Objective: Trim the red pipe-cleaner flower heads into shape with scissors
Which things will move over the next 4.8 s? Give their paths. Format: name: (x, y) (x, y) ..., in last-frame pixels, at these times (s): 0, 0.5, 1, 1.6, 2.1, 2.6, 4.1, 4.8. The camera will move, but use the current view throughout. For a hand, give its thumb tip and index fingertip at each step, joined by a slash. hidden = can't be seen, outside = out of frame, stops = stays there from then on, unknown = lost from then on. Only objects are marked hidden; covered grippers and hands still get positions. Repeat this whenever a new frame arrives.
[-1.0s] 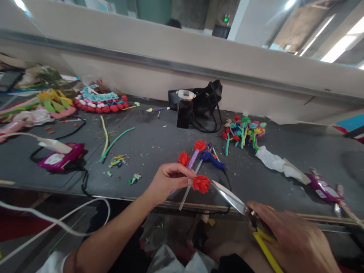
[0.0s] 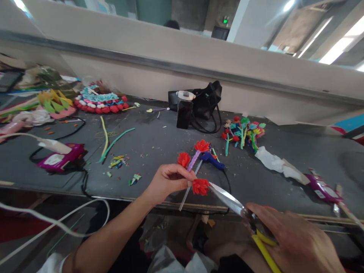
scissors with yellow and red handles: (249, 216) (250, 217) (250, 219) (251, 222) (249, 217) (250, 219) (251, 207) (249, 207)
right hand: (255, 229)/(245, 211) (266, 231)/(248, 214) (270, 231)/(249, 215) (271, 233)/(247, 216) (266, 226)/(248, 212) (266, 226)/(249, 217) (263, 221)/(253, 200) (265, 219)/(252, 200)

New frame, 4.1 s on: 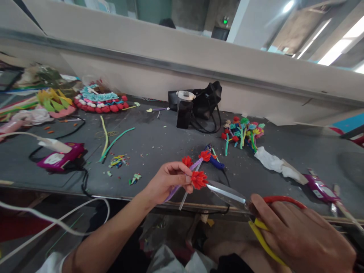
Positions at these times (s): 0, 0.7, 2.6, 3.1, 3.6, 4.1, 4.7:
red pipe-cleaner flowers with purple stems: (196, 169) (197, 170) (201, 172) (211, 187) (206, 180) (208, 181) (190, 160)
scissors with yellow and red handles: (250, 206) (248, 206) (241, 216) (234, 171) (232, 174) (232, 166) (229, 180)
left hand: (193, 181)/(191, 177) (193, 182)/(192, 178) (199, 185)/(200, 184) (199, 196)/(207, 202) (201, 179)/(192, 161) (207, 189)/(210, 179) (186, 170)/(196, 162)
right hand: (262, 220)/(252, 199) (264, 218)/(251, 200) (233, 226)/(226, 210) (219, 175)/(221, 163) (214, 177)/(223, 166) (214, 169)/(220, 159) (219, 181)/(223, 170)

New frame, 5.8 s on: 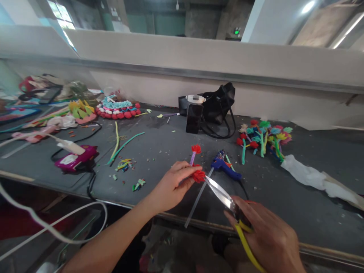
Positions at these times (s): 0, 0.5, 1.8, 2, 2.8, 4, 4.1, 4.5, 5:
red pipe-cleaner flowers with purple stems: (196, 167) (195, 168) (195, 168) (195, 168) (195, 168) (192, 165) (193, 166) (198, 175) (198, 178)
left hand: (194, 179)/(205, 170) (192, 180)/(205, 172) (190, 180)/(205, 173) (190, 181)/(205, 173) (189, 181)/(204, 175) (189, 176)/(200, 168) (190, 177)/(201, 171) (195, 184)/(200, 185) (195, 186)/(199, 190)
right hand: (230, 214)/(233, 200) (230, 214)/(232, 202) (229, 216)/(230, 207) (228, 216)/(229, 206) (225, 221)/(228, 208) (239, 210)/(230, 204) (238, 210)/(232, 202) (246, 210)/(239, 197) (247, 213)/(237, 196)

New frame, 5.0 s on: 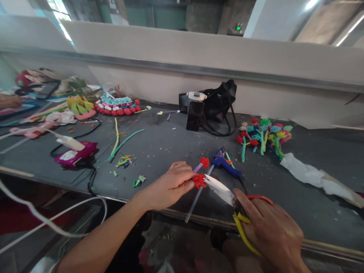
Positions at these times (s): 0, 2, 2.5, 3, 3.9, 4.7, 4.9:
scissors with yellow and red handles: (237, 204) hidden hidden (233, 229) stops
left hand: (196, 182)/(199, 186) (188, 183)/(200, 190) stops

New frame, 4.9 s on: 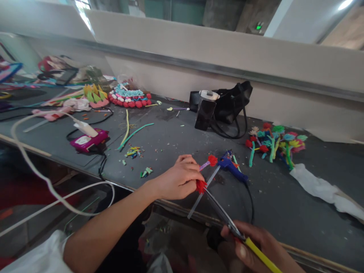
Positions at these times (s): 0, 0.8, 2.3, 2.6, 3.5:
red pipe-cleaner flowers with purple stems: (202, 174) (201, 174) (195, 161) (198, 162) (201, 165)
scissors with yellow and red handles: (234, 230) (233, 229) (223, 223) (230, 225) (236, 220)
left hand: (195, 182)/(204, 190) (193, 180)/(202, 189) (187, 162)/(197, 169) (191, 168)/(202, 170) (196, 173)/(205, 170)
right hand: (234, 248)/(224, 244) (223, 243)/(224, 245) (214, 226)/(218, 236) (219, 237)/(220, 234) (224, 231)/(223, 228)

